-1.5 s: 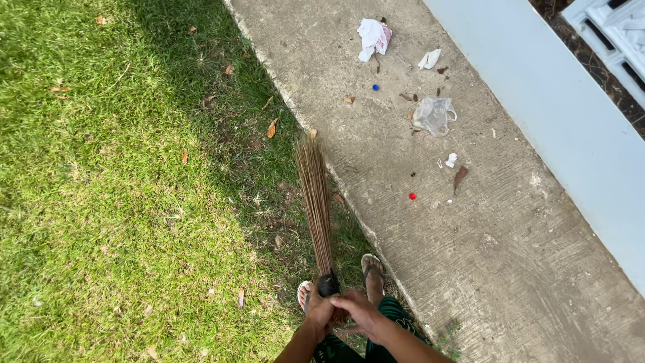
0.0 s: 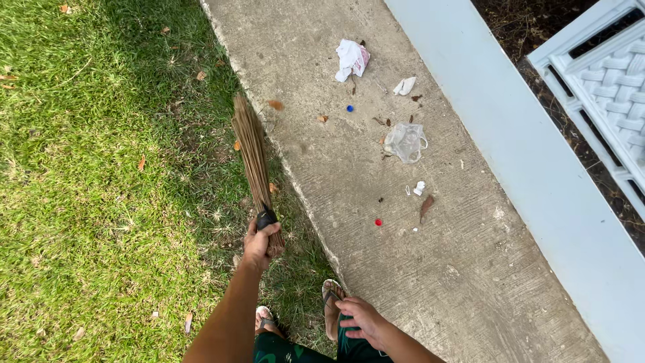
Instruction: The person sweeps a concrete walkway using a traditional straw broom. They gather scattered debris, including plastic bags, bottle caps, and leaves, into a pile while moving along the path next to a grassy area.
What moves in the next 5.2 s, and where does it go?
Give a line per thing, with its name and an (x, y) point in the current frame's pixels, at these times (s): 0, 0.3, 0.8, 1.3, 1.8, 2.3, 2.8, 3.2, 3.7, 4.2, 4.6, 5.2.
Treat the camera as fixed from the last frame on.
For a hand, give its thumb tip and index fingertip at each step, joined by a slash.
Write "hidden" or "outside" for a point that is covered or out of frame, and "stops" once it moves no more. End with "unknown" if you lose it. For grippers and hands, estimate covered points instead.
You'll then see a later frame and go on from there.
straw broom: (257, 176) (286, 251) (268, 227) outside (205, 334) (187, 335) (198, 277) (238, 155) (250, 220) (234, 217) (262, 177) (259, 218)
orange dry leaf: (275, 104) (274, 87) stops
left hand: (279, 225)/(268, 216) (296, 270)/(294, 270) (287, 277)/(275, 266) outside outside (200, 345)/(205, 344) (219, 277)/(222, 277) (238, 200)/(236, 195) (247, 222)/(252, 225) (235, 246)/(241, 245) (245, 215)/(252, 213) (261, 231)/(262, 231)
right hand: (340, 300)/(347, 301) (340, 302)/(341, 304) (334, 306)/(337, 306) (285, 329)/(289, 324) (251, 340)/(258, 336) (244, 322)/(247, 323) (261, 268)/(269, 272) (298, 232)/(298, 240) (289, 228)/(291, 238) stops

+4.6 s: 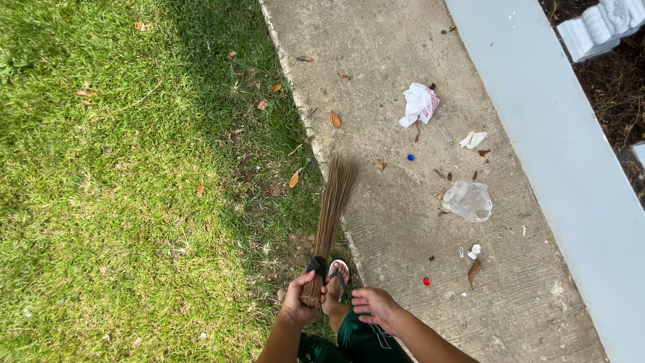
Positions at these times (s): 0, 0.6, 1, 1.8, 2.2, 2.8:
straw broom: (329, 230) (322, 272) (308, 230) (319, 217) (326, 244) (307, 248)
left hand: (312, 272)/(316, 267) (325, 288)/(324, 285) (316, 304)/(298, 279) (325, 313)/(308, 289) (333, 291)/(320, 280) (322, 287)/(312, 283)

